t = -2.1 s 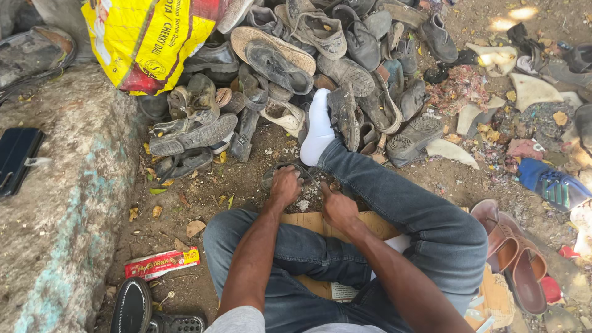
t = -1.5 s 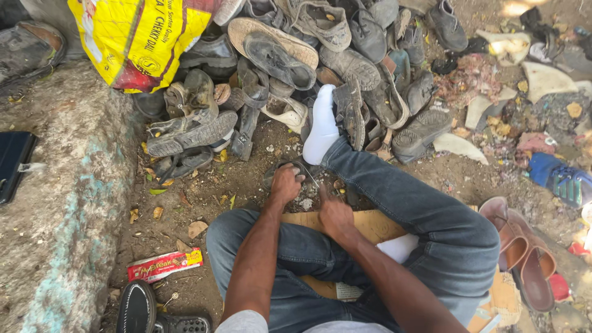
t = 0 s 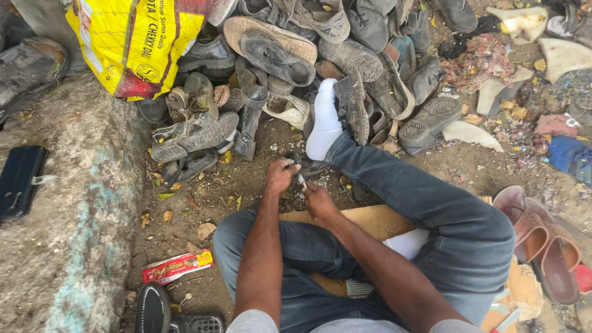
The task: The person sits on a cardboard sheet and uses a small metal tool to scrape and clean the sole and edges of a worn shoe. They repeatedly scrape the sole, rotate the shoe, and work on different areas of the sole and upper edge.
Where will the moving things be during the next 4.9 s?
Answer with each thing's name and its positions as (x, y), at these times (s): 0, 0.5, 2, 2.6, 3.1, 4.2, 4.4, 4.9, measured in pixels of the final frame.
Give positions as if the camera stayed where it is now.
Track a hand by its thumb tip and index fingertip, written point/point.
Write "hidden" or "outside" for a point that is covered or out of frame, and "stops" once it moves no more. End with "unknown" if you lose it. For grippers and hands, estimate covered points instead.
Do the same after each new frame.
small metal knife: (302, 182) (292, 198) (315, 208) (316, 208) (312, 217) (300, 226) (301, 230) (328, 235)
worn shoe with brown sole: (301, 170) (300, 171) (311, 182) (316, 185) (319, 189) (315, 187) (320, 192) (326, 192)
left hand: (299, 168)/(294, 164) (290, 161)/(289, 158) (317, 193)/(309, 191) (325, 189)/(316, 185) (327, 183)/(320, 180) (312, 168)/(312, 170) (315, 174)/(315, 171) (314, 207)/(308, 207)
right hand: (304, 192)/(299, 193) (295, 210)/(291, 208) (319, 218)/(314, 219) (312, 215)/(308, 213) (306, 221)/(306, 221) (291, 241)/(292, 232) (295, 237)/(294, 235) (335, 255)/(334, 241)

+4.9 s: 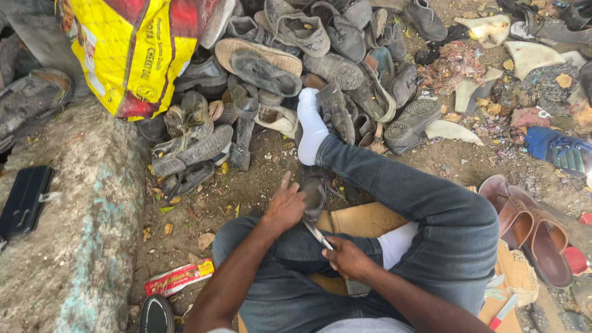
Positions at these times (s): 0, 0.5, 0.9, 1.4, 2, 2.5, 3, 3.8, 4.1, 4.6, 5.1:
small metal knife: (318, 235) (332, 212) (327, 208) (328, 214) (315, 184) (317, 179) (310, 183) (295, 188) (285, 194) (297, 199) (298, 189)
worn shoe with brown sole: (314, 193) (265, 177) (268, 184) (269, 172) (265, 173) (264, 172) (265, 173) (259, 174) (259, 175) (257, 175) (275, 170)
left hand: (302, 208)/(297, 209) (303, 173)/(302, 170) (305, 176)/(305, 175) (302, 183)/(304, 174) (296, 170)/(292, 168) (298, 172)/(295, 170) (296, 172)/(293, 171) (281, 168)/(279, 168) (270, 166)/(269, 168) (280, 162)/(273, 159) (287, 190)/(281, 179)
right hand: (326, 253)/(325, 241) (336, 229)/(333, 221) (331, 225)/(330, 216) (333, 231)/(332, 221) (323, 194)/(322, 191) (320, 184)/(320, 177) (314, 190)/(316, 182) (300, 198)/(301, 198) (292, 205)/(290, 197) (304, 212)/(305, 205) (301, 201)/(301, 195)

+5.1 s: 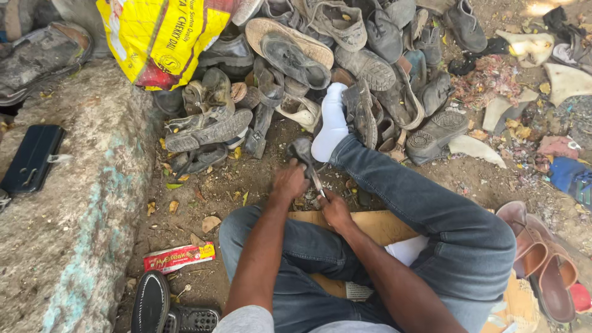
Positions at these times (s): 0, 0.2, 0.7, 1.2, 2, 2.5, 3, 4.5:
small metal knife: (318, 185) (318, 183) (315, 184) (302, 184) (308, 202) (298, 208) (297, 217) (285, 190)
worn shoe with brown sole: (298, 163) (298, 162) (294, 164) (298, 160) (305, 171) (302, 177) (306, 181) (294, 175)
left hand: (307, 185)/(303, 173) (313, 178)/(305, 168) (306, 172)/(302, 166) (301, 166)/(299, 159) (306, 186)/(305, 181) (307, 183)/(306, 178) (308, 166)/(310, 169) (270, 159)/(259, 162)
right hand: (320, 198)/(320, 192) (319, 193)/(320, 188) (314, 192)/(316, 190) (304, 196)/(305, 192) (308, 207)/(304, 209) (293, 219)/(291, 219) (292, 229)/(292, 228) (295, 207)/(291, 199)

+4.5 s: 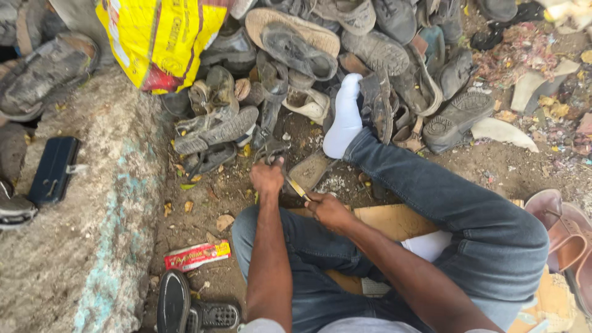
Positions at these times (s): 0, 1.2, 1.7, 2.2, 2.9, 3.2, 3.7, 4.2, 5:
small metal knife: (298, 189) (332, 197) (354, 177) (365, 177) (344, 190) (343, 184) (348, 185) (330, 177) (323, 174)
worn shoe with brown sole: (310, 172) (310, 172) (310, 174) (221, 211) hidden hidden hidden hidden hidden
dark cut shoe upper: (270, 151) (385, 170) hidden hidden hidden hidden hidden hidden hidden
dusty black shoe: (266, 122) (266, 122) (266, 122) (266, 122) (266, 122) (282, 126) (305, 167) stops
left hand: (281, 159)/(271, 162) (308, 143)/(300, 143) (276, 168)/(266, 178) (188, 245)/(191, 234) (277, 134)/(260, 124) (285, 153)/(279, 144) (311, 168)/(310, 170) (311, 175)/(309, 172) (310, 178)/(310, 171)
right hand: (309, 206)/(304, 198) (349, 218)/(348, 204) (362, 199)/(361, 186) (373, 205)/(371, 187) (351, 208)/(353, 192) (351, 202)/(354, 185) (356, 208)/(359, 190) (340, 192)/(340, 178) (329, 186)/(325, 172)

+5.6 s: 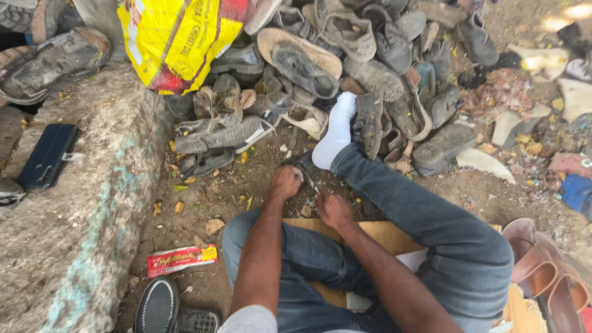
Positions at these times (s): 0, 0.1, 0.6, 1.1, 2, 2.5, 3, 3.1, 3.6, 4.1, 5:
small metal knife: (314, 186) (314, 189) (307, 188) (309, 188) (315, 185) (309, 187) (305, 185) (304, 185) (298, 202) (302, 207) (330, 191)
dusty black shoe: (300, 169) (298, 169) (298, 168) (299, 168) (312, 165) (307, 169) (303, 169) (302, 169) (302, 172) (307, 174) (323, 187)
left hand: (297, 181)/(300, 180) (295, 179)/(298, 178) (295, 176)/(297, 175) (299, 182)/(299, 177) (295, 183)/(301, 169) (293, 176)/(292, 164) (295, 175)/(292, 164) (294, 173)/(291, 164) (294, 169)/(288, 161) (306, 171)/(296, 160) (327, 182)/(323, 175)
right hand: (319, 198)/(319, 185) (321, 204)/(320, 190) (315, 201)/(314, 199) (315, 196)/(314, 188) (320, 195)/(320, 187) (314, 198)/(313, 190) (309, 193)/(307, 190) (306, 196)/(303, 192) (300, 211)/(298, 208) (300, 221)/(298, 222) (331, 199)/(330, 196)

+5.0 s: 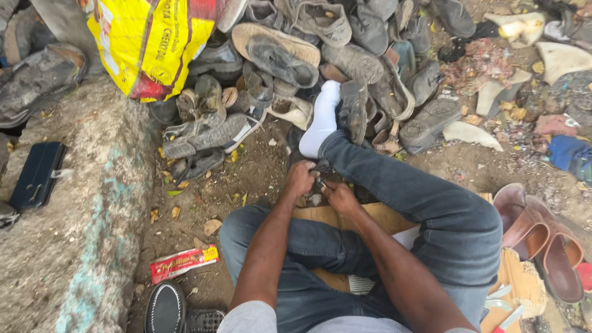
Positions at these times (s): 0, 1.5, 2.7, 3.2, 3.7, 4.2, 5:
small metal knife: (322, 182) (318, 203) (326, 192) (316, 191) (309, 179) (305, 198) (311, 193)
dusty black shoe: (312, 179) (314, 166) (287, 183) (286, 181) (285, 174) (284, 179) (290, 170)
left hand: (318, 174)/(314, 167) (317, 155)/(313, 157) (311, 175)/(310, 171) (309, 165)/(306, 166) (302, 164)/(300, 163) (295, 161)/(291, 159) (292, 188)/(287, 180)
right hand: (323, 190)/(322, 187) (314, 210)/(314, 205) (326, 201)/(324, 202) (320, 198)/(320, 194) (312, 195)/(312, 193) (306, 202)/(308, 195) (314, 204)/(316, 199)

